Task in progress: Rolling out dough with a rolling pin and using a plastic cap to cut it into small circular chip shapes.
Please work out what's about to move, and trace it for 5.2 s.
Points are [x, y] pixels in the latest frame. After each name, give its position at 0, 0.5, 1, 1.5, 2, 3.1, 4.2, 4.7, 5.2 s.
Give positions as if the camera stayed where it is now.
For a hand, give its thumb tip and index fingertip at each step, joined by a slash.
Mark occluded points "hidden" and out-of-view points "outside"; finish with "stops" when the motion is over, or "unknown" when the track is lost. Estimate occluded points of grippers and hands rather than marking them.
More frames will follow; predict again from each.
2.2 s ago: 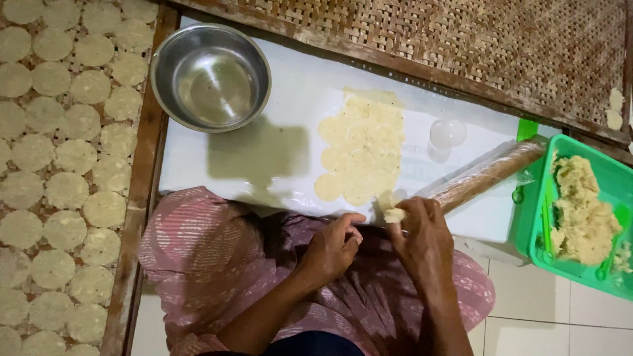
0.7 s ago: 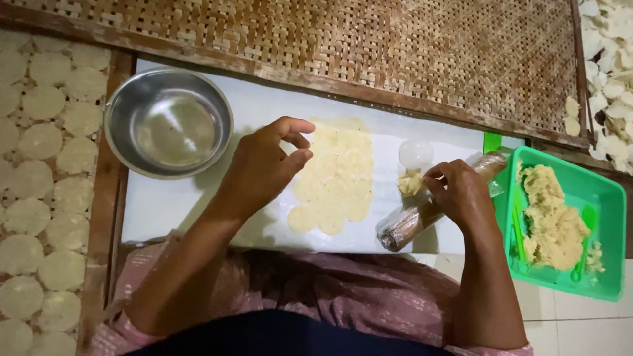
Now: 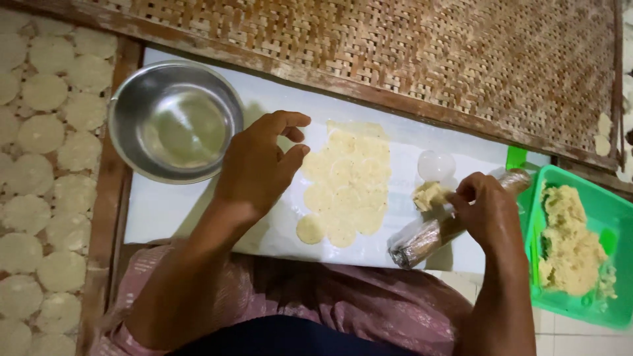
lump of dough trimmings: [429, 196] [408, 196] stops
right hand: [450, 197]/[461, 195] [455, 171]/[466, 171] [351, 135]/[333, 125] [341, 159]/[321, 146] [341, 159]/[322, 145] [345, 187]/[347, 182] [342, 193]/[325, 180] [353, 189]/[345, 175] [341, 190]/[328, 177]

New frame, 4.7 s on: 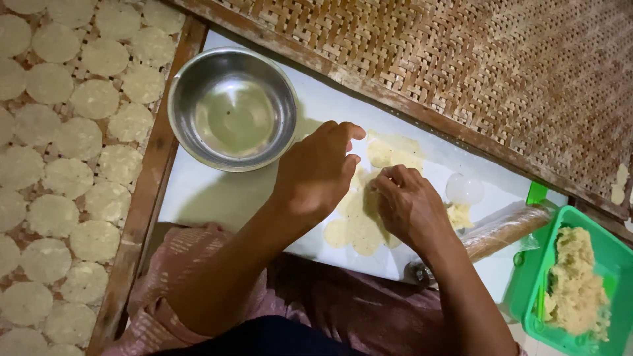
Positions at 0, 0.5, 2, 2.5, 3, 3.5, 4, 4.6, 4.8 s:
right hand: [381, 199]/[375, 185] [368, 199]/[357, 184] [385, 194]/[376, 192] [460, 206]/[457, 197] [458, 214]/[459, 210] [444, 209]/[436, 195] [413, 212]/[410, 198] [401, 206]/[409, 198] [402, 213]/[404, 194]

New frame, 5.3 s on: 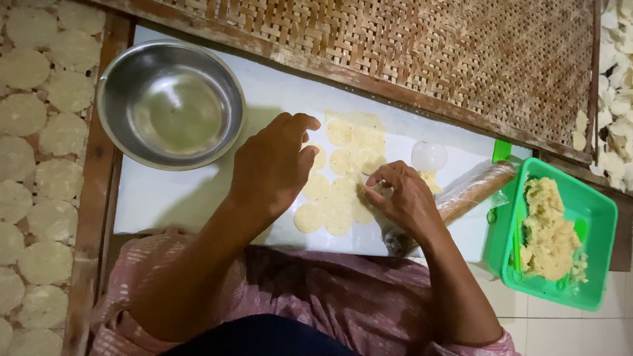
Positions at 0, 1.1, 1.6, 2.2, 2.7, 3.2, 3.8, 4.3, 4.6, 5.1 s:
right hand: [365, 193]/[373, 186] [373, 185]/[372, 180] [389, 187]/[396, 182] [447, 186]/[444, 178] [437, 174]/[446, 169] [394, 150]/[387, 143] [349, 128]/[335, 112] [357, 131]/[362, 126] [342, 134]/[334, 118] [368, 125]/[370, 118]

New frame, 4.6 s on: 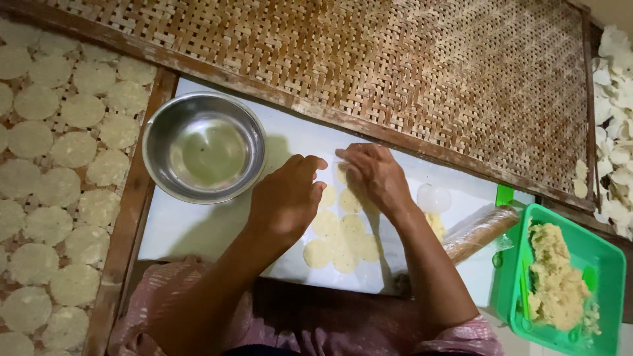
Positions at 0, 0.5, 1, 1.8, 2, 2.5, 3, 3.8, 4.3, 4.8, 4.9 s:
right hand: [348, 167]/[341, 152] [372, 159]/[373, 153] [365, 166]/[365, 158] [363, 165]/[363, 157] [376, 164]/[377, 160] [403, 163]/[404, 154] [394, 170]/[391, 163] [393, 184]/[398, 166] [393, 187]/[396, 178] [398, 187]/[397, 183] [399, 189]/[398, 186]

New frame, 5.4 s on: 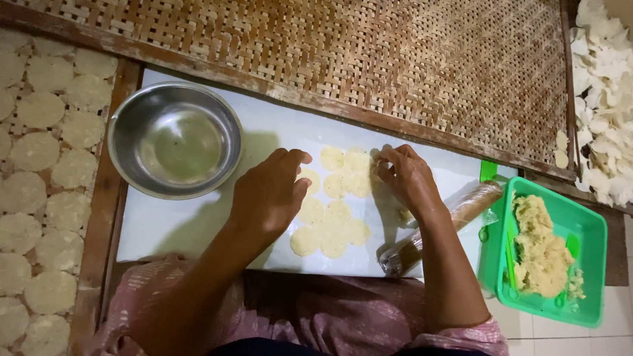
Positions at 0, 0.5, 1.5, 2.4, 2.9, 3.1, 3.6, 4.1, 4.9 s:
right hand: [380, 170]/[376, 157] [377, 173]/[380, 167] [431, 208]/[429, 200] [442, 204]/[443, 199] [429, 181]/[426, 170] [386, 179]/[375, 170] [356, 178]/[341, 172] [365, 170]/[348, 167] [350, 169]/[358, 163]

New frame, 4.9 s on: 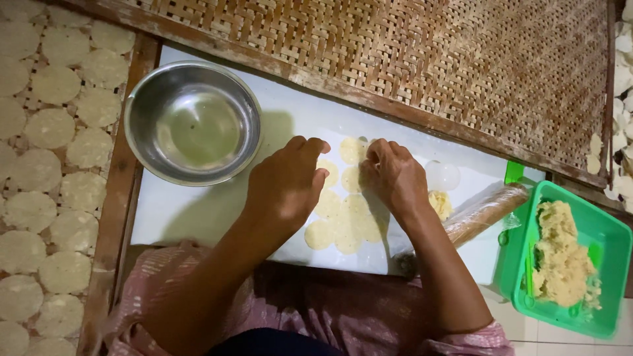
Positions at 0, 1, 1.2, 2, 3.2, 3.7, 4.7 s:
right hand: [366, 163]/[374, 157] [383, 180]/[375, 175] [434, 185]/[428, 179] [462, 212]/[462, 202] [348, 229]/[329, 218] [357, 224]/[338, 206] [356, 229]/[350, 219]

